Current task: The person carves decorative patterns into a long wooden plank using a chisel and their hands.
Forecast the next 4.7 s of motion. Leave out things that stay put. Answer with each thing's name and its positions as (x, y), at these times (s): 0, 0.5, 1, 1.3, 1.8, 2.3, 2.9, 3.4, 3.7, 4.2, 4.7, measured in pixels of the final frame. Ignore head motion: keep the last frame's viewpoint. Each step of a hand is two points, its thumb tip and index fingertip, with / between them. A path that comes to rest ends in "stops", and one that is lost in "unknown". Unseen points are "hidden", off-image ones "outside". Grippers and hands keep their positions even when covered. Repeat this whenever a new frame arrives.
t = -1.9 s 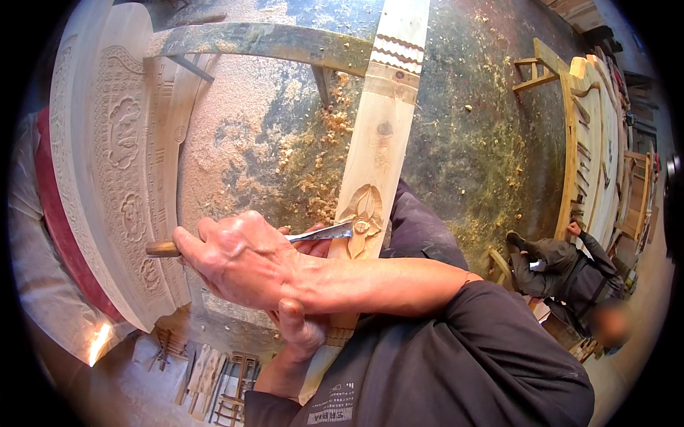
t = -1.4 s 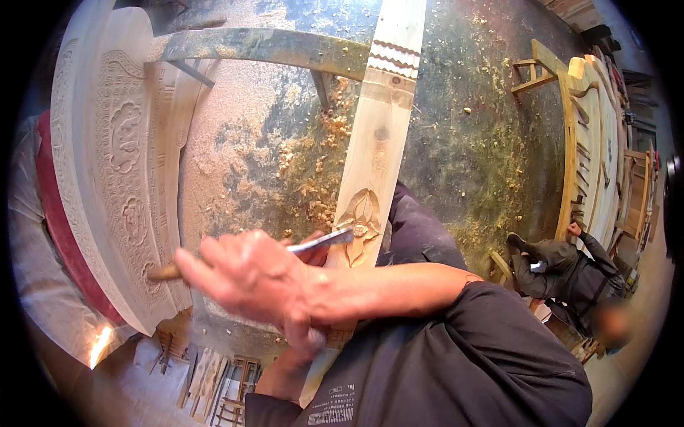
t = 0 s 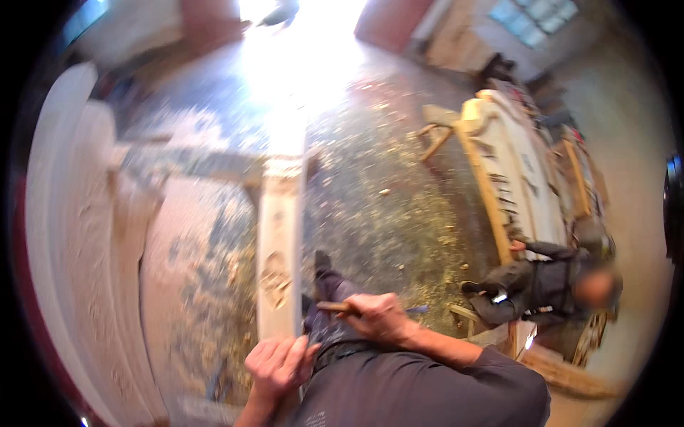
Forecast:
wood-handled steel chisel: (372, 310) (385, 305) (394, 275) (402, 242) (397, 218) (343, 211) (257, 169) (291, 180) (294, 191) (279, 195) (280, 204)
left hand: (313, 345)/(302, 341) (307, 342)/(301, 339) (284, 335)/(273, 326) (284, 328)/(268, 322) (289, 326)/(268, 324) (297, 314)/(285, 319) (331, 211)/(310, 218) (307, 193)/(289, 192) (302, 202)/(284, 197) (286, 183)/(271, 190) (277, 174)/(275, 196)
right hand: (341, 317)/(350, 309) (357, 309)/(366, 303) (374, 280)/(377, 272) (390, 237)/(388, 237) (400, 198)/(385, 210) (368, 169)/(346, 196) (268, 125)/(257, 162) (294, 139)/(289, 172) (295, 136)/(288, 161) (291, 145)/(279, 162) (297, 164)/(286, 175)

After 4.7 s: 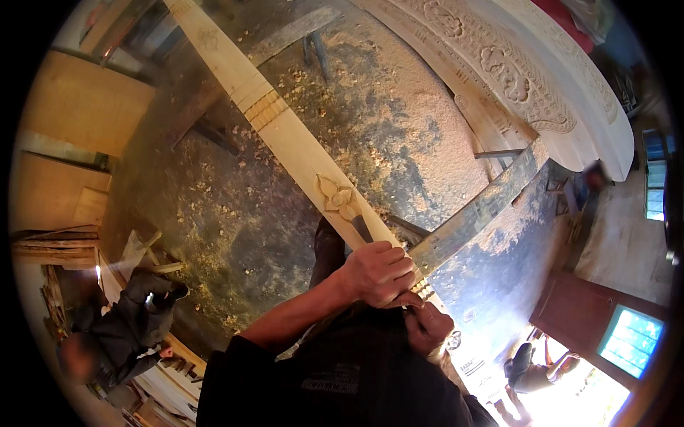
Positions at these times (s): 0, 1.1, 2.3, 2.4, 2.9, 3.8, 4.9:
left hand: (416, 296)/(403, 279) (415, 286)/(404, 275) (429, 282)/(408, 274) (429, 281)/(408, 273) (427, 281)/(408, 272) (428, 288)/(406, 273) (428, 289)/(408, 273)
right hand: (405, 312)/(407, 298) (416, 303)/(408, 300) (416, 300)/(412, 295) (416, 300)/(411, 295) (412, 300)/(412, 300) (410, 298)/(407, 296) (422, 301)/(416, 299)

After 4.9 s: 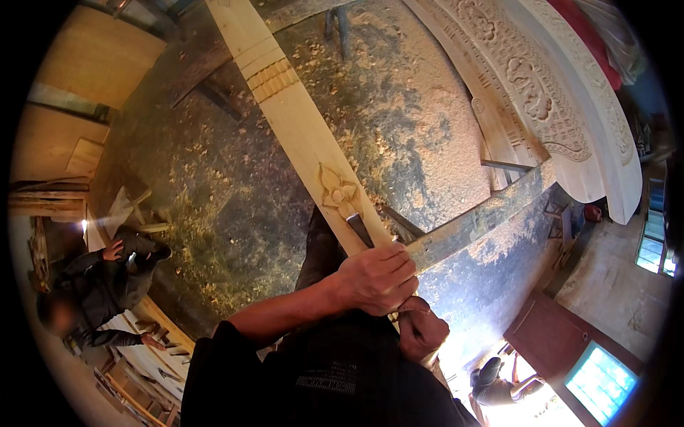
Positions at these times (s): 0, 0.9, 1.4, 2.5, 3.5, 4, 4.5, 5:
wood-handled steel chisel: (386, 271) (384, 267) (386, 267) (406, 276) (391, 278) (388, 274) (386, 273) (382, 265)
left hand: (417, 302)/(399, 283) (416, 293)/(401, 280) (417, 289)/(402, 277) (421, 339)/(428, 305) (415, 302)/(405, 294) (429, 305)/(415, 287) (430, 305)/(408, 291) (429, 300)/(405, 288)
right hand: (408, 312)/(402, 310) (407, 306)/(404, 306) (406, 303)/(402, 304) (412, 316)/(423, 296) (406, 317)/(406, 316) (403, 313)/(407, 320) (397, 312)/(403, 316) (396, 308)/(399, 311)

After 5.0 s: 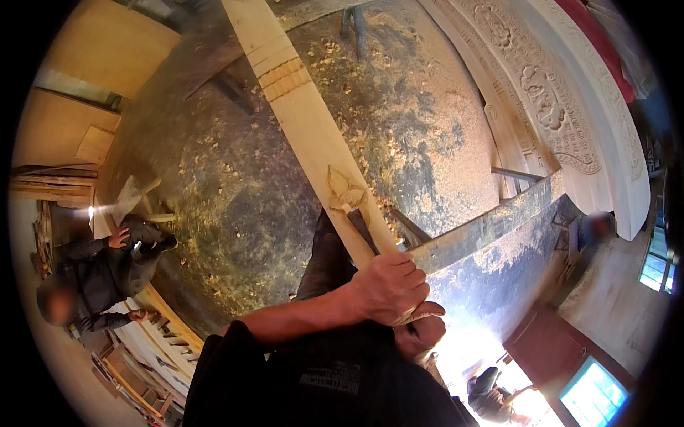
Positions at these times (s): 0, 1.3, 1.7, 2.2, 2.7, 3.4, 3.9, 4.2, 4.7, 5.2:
left hand: (431, 310)/(408, 296) (414, 305)/(413, 294) (418, 297)/(414, 288) (422, 292)/(415, 284) (420, 307)/(411, 295) (421, 309)/(409, 299) (419, 297)/(413, 291) (428, 294)/(414, 288) (431, 306)/(412, 292) (434, 306)/(412, 294)
right hand: (398, 315)/(400, 318) (403, 319)/(406, 312) (406, 315)/(407, 310) (409, 310)/(409, 309) (408, 319)/(406, 318) (409, 320)/(408, 320) (412, 314)/(411, 314) (415, 309)/(411, 310) (413, 315)/(412, 317) (406, 316)/(408, 317)

